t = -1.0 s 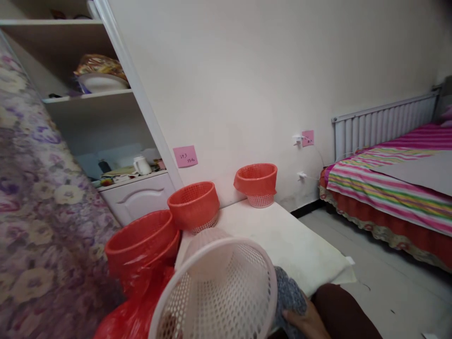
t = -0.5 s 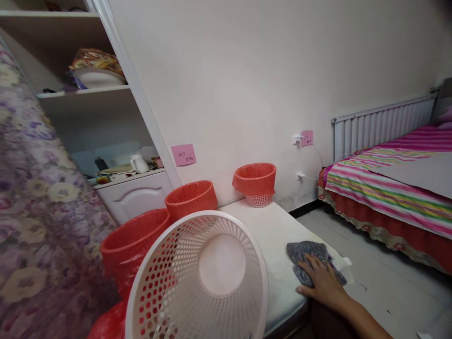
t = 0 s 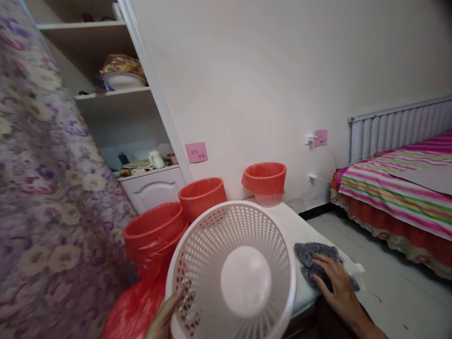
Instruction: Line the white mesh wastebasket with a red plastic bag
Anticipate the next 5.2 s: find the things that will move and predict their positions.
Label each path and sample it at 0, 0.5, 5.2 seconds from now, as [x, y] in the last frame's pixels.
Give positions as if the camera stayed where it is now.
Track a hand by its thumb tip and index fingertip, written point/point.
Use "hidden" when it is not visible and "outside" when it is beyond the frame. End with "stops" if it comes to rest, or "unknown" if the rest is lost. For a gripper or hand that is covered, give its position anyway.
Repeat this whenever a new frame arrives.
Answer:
white mesh wastebasket: [233, 273] [236, 267] [207, 240]
right hand: [315, 276]/[312, 263] [314, 283]/[310, 273] unknown

